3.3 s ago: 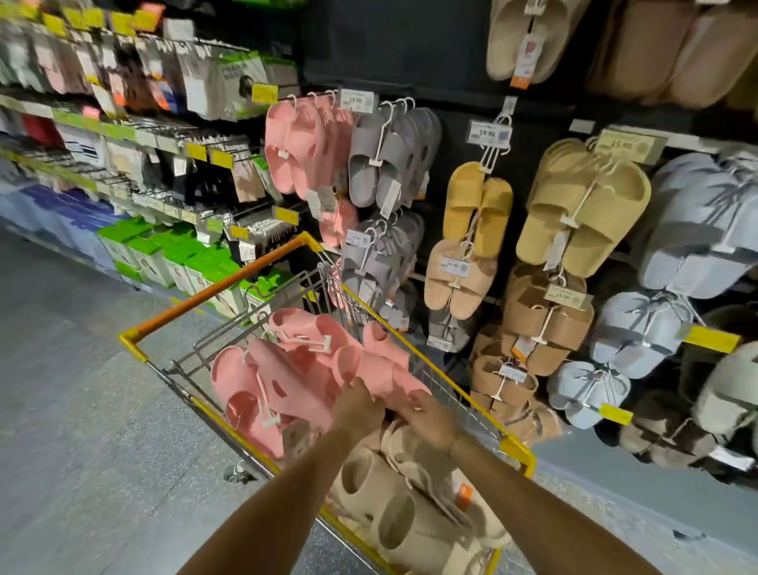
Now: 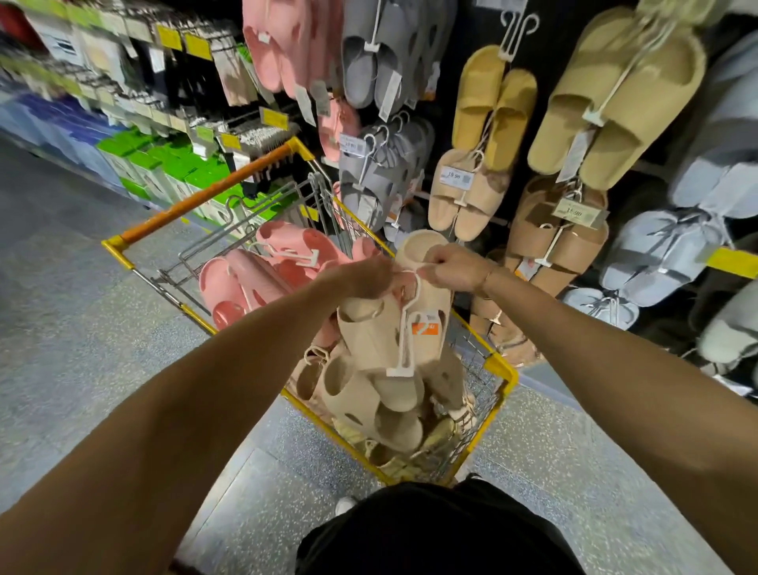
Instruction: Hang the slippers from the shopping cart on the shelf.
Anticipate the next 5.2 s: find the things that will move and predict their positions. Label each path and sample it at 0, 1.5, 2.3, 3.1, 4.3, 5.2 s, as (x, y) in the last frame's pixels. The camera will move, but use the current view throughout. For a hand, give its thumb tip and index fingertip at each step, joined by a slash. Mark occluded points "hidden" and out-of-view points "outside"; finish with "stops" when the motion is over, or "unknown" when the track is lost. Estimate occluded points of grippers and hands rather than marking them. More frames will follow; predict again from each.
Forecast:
beige slipper pair on hanger: (397, 332) outside outside outside hidden hidden
left hand: (404, 271)/(391, 284) outside outside outside (372, 109)/(372, 104) (278, 328)/(258, 321)
right hand: (421, 270)/(434, 281) outside outside outside (374, 105)/(374, 106) (251, 307)/(273, 275)

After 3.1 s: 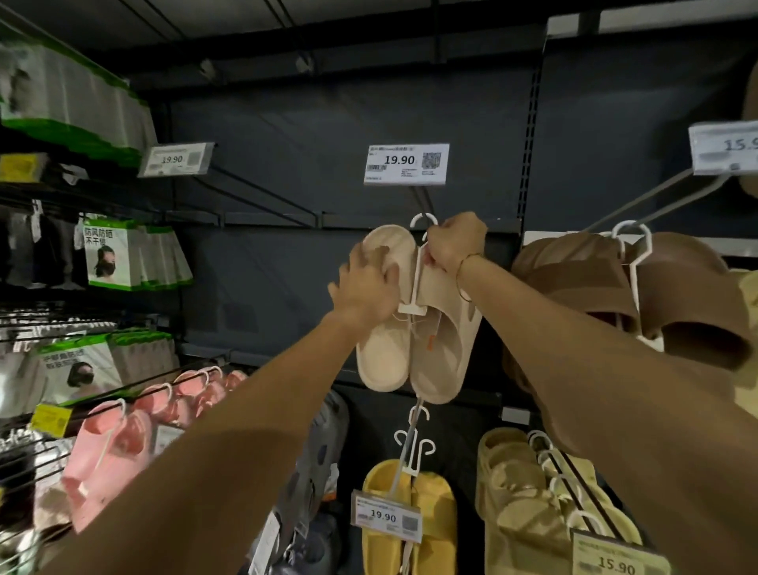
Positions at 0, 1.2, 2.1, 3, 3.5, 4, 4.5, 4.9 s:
left hand: (392, 264)/(387, 249) outside unknown
right hand: (437, 234)/(429, 246) outside unknown

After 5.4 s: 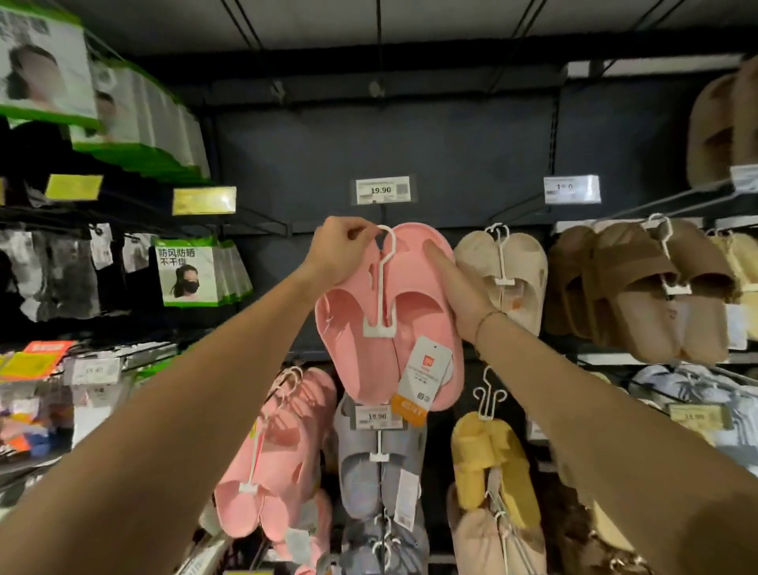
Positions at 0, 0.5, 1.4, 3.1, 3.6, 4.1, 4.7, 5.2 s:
pink slipper pair on hanger: (388, 318) (386, 283) (384, 281) (393, 296) stops
left hand: (370, 230)/(381, 236) (370, 208)/(380, 201) (377, 215)/(382, 219) (405, 400)/(410, 367) outside outside outside outside
right hand: (426, 243)/(428, 264) (420, 218)/(423, 236) (380, 271)/(424, 233) (416, 396)/(413, 366) outside outside outside outside

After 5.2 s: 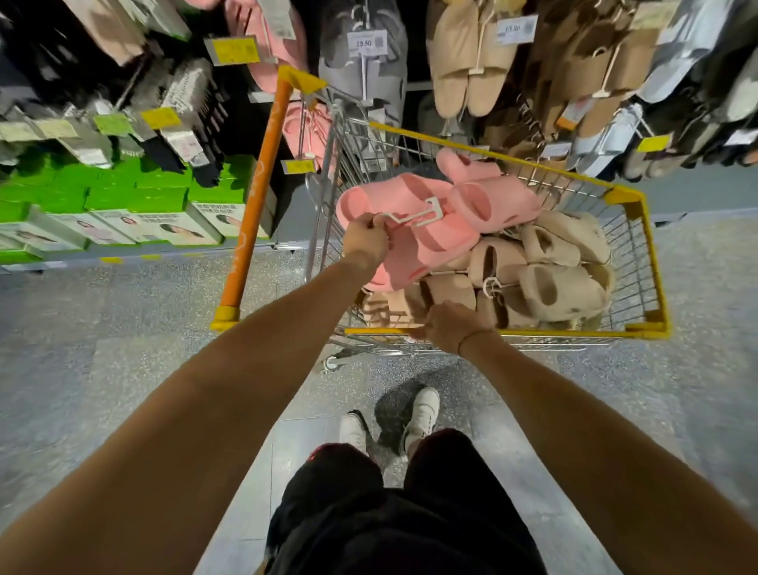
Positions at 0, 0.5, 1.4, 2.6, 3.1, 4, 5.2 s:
yellow-rimmed shopping cart: (474, 249) (501, 256) (663, 278) (701, 285) stops
pink slipper pair on hanger: (406, 228) (440, 241) (620, 255) (730, 185) outside outside outside
left hand: (376, 220)/(390, 228) (421, 237)/(431, 244) (626, 263)/(638, 272) outside unknown
right hand: (412, 330)/(422, 311) (463, 346)/(469, 349) (681, 362)/(690, 364) outside outside unknown

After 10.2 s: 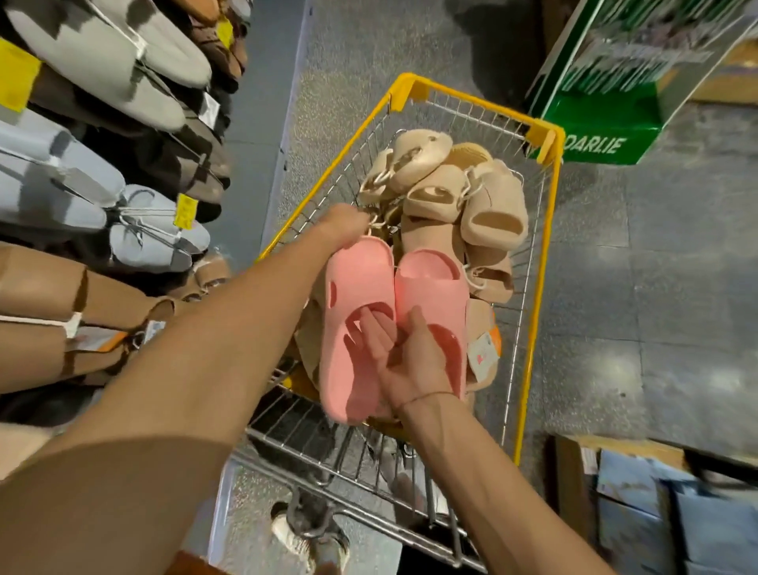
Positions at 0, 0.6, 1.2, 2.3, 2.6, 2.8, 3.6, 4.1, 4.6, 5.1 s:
loose pink slipper: (432, 311) (428, 314) (429, 330) (422, 348) (422, 348) (422, 348) (427, 337) (435, 340) (421, 358) (401, 334)
loose pink slipper: (358, 326) (356, 321) (340, 346) (330, 352) (333, 348) (354, 357) (357, 356) (338, 345) (339, 337) (291, 346)
white plastic slipper hangers: hidden (370, 205) (392, 208) (364, 365) (360, 355) (383, 342) (399, 343) (391, 331) (379, 313) (339, 309)
left hand: (363, 215)/(363, 227) (362, 205)/(353, 222) (379, 117)/(374, 151) (339, 293)/(334, 298) (337, 289)/(342, 301) (362, 285)/(370, 301) (391, 288)/(379, 293) (373, 278)/(373, 275) (365, 254)/(354, 282) (344, 276)/(311, 272)
right hand: (406, 307)/(375, 317) (401, 306)/(370, 313) (393, 335)/(375, 342) (365, 395)/(358, 415) (359, 374)/(355, 397) (373, 360)/(370, 398) (430, 292)/(440, 287) (422, 294)/(423, 284) (399, 342)/(426, 339) (332, 231)/(341, 234)

